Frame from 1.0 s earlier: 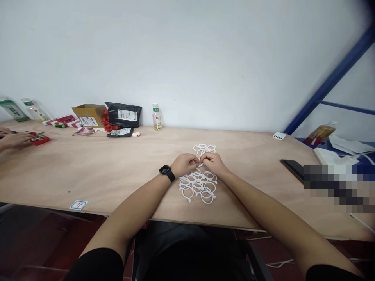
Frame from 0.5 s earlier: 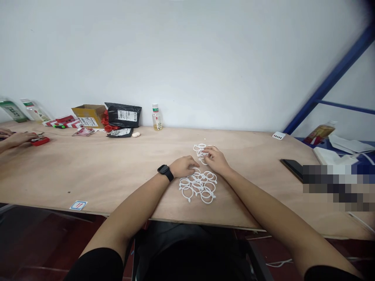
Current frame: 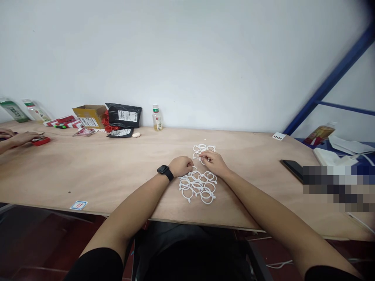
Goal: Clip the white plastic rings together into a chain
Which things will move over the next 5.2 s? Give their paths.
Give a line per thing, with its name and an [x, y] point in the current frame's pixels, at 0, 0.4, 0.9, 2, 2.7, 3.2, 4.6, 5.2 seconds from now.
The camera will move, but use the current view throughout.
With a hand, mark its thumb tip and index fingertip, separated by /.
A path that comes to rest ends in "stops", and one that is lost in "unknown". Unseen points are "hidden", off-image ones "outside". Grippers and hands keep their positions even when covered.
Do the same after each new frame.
white plastic ring: [194, 169] [193, 164] [195, 167] [204, 159] hidden hidden hidden hidden
left hand: [190, 166]/[192, 167] [192, 160]/[195, 161] [192, 162]/[196, 165] [199, 168]/[199, 155] [197, 158]/[197, 156] [201, 165]/[197, 162] [193, 160]/[190, 154] [198, 164]/[198, 165]
right hand: [203, 158]/[198, 157] [196, 167]/[191, 164] [198, 169]/[194, 168] [205, 155]/[200, 150] [201, 159]/[197, 156] [202, 158]/[200, 161] [205, 170]/[200, 170] [199, 164]/[199, 165]

